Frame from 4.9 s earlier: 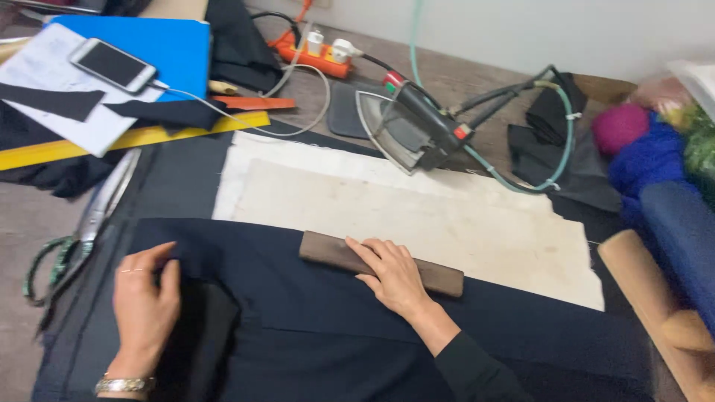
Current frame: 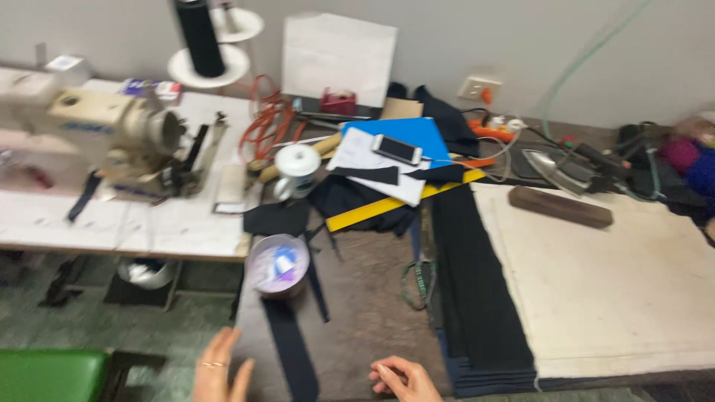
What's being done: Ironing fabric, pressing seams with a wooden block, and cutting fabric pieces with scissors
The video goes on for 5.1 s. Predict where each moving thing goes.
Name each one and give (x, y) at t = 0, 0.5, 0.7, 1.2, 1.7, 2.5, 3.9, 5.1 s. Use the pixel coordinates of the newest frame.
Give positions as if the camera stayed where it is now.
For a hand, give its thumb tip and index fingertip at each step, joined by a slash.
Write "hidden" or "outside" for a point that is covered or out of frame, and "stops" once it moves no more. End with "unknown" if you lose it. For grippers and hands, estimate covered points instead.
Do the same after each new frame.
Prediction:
black rectangular fabric piece: (275, 219) (275, 219) (275, 219) (279, 214) (298, 204) (379, 225) (547, 273) (590, 271)
tapered black fabric strip: hidden hidden hidden hidden hidden (381, 214) (509, 213) (597, 257)
left hand: (248, 364)/(236, 333) (373, 287)/(370, 266) (382, 254)/(376, 237) (286, 216)/(300, 218) (313, 189)/(310, 186) (347, 210)/(343, 204) (519, 215)/(513, 210) (568, 248)/(566, 254)

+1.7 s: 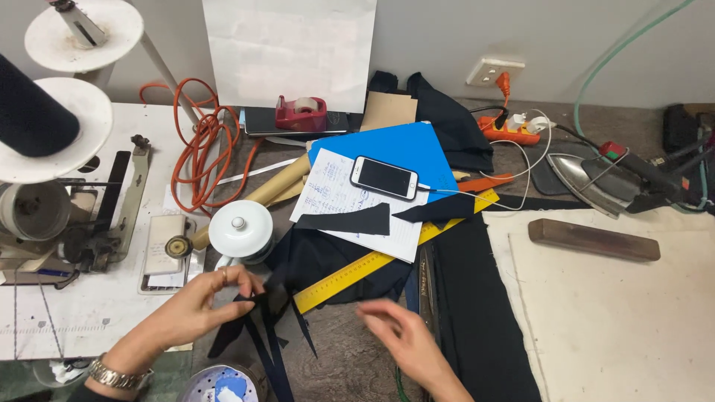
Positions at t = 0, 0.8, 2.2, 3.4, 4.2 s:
black rectangular fabric piece: (235, 318) (358, 318) (571, 331) (624, 330) (623, 328)
tapered black fabric strip: hidden (359, 307) (533, 280) (637, 316) (619, 342)
left hand: (252, 306)/(247, 302) (309, 315)/(303, 301) (548, 290)/(539, 276) (605, 315)/(600, 316) (635, 325)/(635, 334)
right hand: (369, 319)/(357, 310) (405, 298)/(408, 290) (627, 323)/(618, 315) (694, 319)/(677, 321) outside/(713, 269)

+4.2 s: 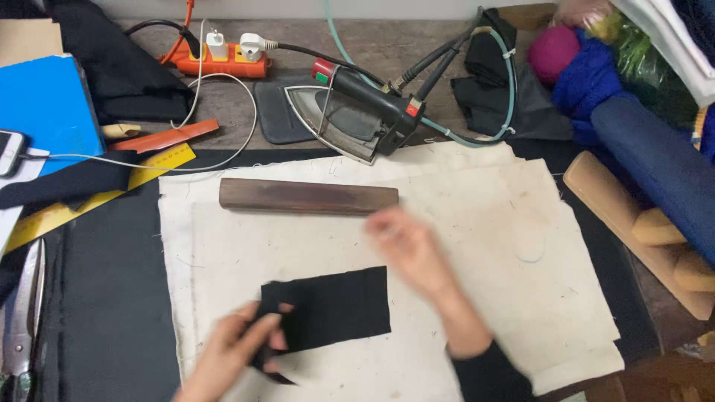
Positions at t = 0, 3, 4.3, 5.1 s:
steam iron with black handle: (351, 111) (478, 283) (338, 115) (338, 115)
tapered black fabric strip: (268, 341) (170, 325) stops
left hand: (272, 318)/(284, 327) (297, 400)/(309, 388) (236, 339)/(218, 360) (169, 332)/(155, 327)
right hand: (368, 236)/(366, 228) (464, 259)/(485, 278) (322, 176)/(320, 171) (341, 335)/(333, 331)

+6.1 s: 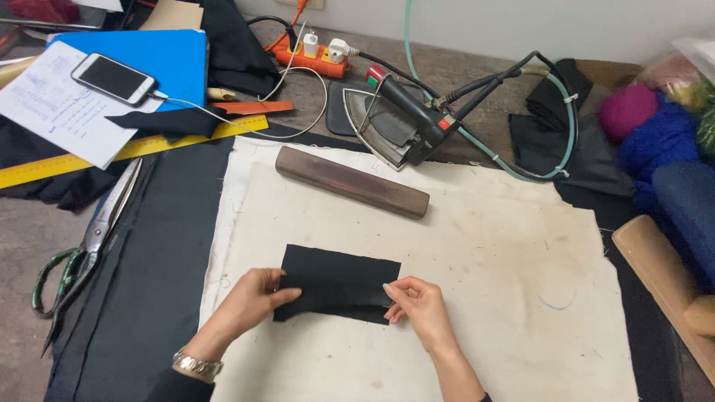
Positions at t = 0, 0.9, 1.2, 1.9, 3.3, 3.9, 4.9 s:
tapered black fabric strip: (335, 296) (340, 282) (339, 282) (339, 280) (337, 273) (338, 287) (336, 286)
left hand: (301, 293)/(275, 296) (294, 267)/(289, 278) (294, 266)/(284, 277) (294, 265)/(282, 274) (314, 279)/(308, 290) (296, 273)/(286, 283) (302, 301)/(297, 284)
right hand: (385, 287)/(385, 293) (388, 270)/(392, 282) (385, 271)/(390, 282) (385, 270)/(391, 281) (368, 260)/(367, 262) (382, 287)/(391, 301) (360, 296)/(361, 303)

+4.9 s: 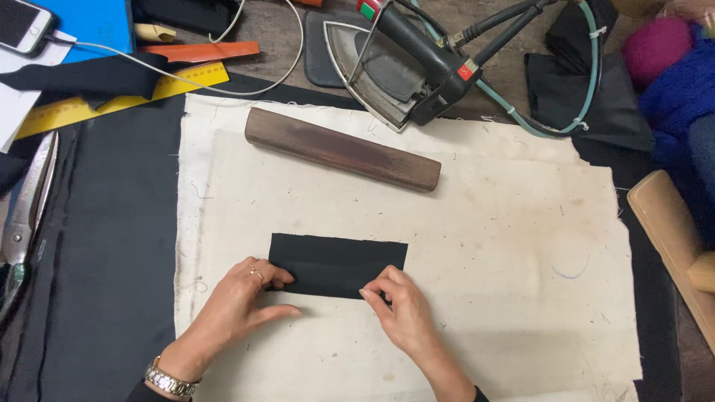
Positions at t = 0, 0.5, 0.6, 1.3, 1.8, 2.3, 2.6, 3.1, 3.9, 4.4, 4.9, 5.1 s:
left hand: (297, 308)/(289, 285) (287, 285)/(279, 282) (288, 285)/(281, 284) (264, 279)/(259, 285) (286, 279)/(274, 285) (277, 289)/(266, 296) (277, 293)/(265, 294) (278, 292)/(264, 294) (239, 283)/(240, 287) (257, 290)/(254, 296) (275, 293)/(265, 300) (274, 292)/(264, 301)
right hand: (365, 291)/(365, 297) (366, 285)/(371, 298) (366, 284)/(371, 298) (419, 266)/(409, 275) (389, 284)/(396, 292) (387, 283)/(396, 285) (389, 285)/(399, 286) (389, 287)/(400, 290) stops

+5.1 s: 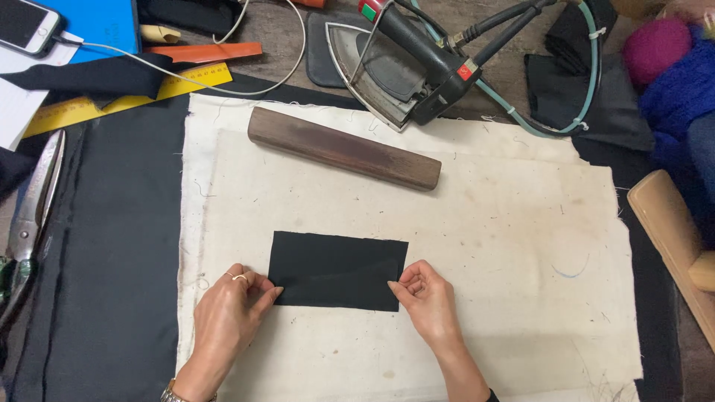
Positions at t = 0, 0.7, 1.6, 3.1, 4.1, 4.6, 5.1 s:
tapered black fabric strip: (335, 286) (335, 285) (337, 286) (342, 286) (210, 295) outside outside
large green-handled tailor's scissors: (22, 237) (22, 237) (22, 237) (22, 237) (22, 237) (22, 237) (30, 265)
left hand: (277, 288)/(267, 297) (247, 302)/(276, 286) (305, 315)/(314, 299) (348, 306)/(345, 280) (181, 302)/(184, 267) outside outside
right hand: (391, 282)/(403, 288) (406, 297)/(397, 291) (387, 308)/(383, 301) (386, 293)/(384, 293) (224, 292)/(230, 291) (44, 311)/(51, 314) outside/(12, 307)

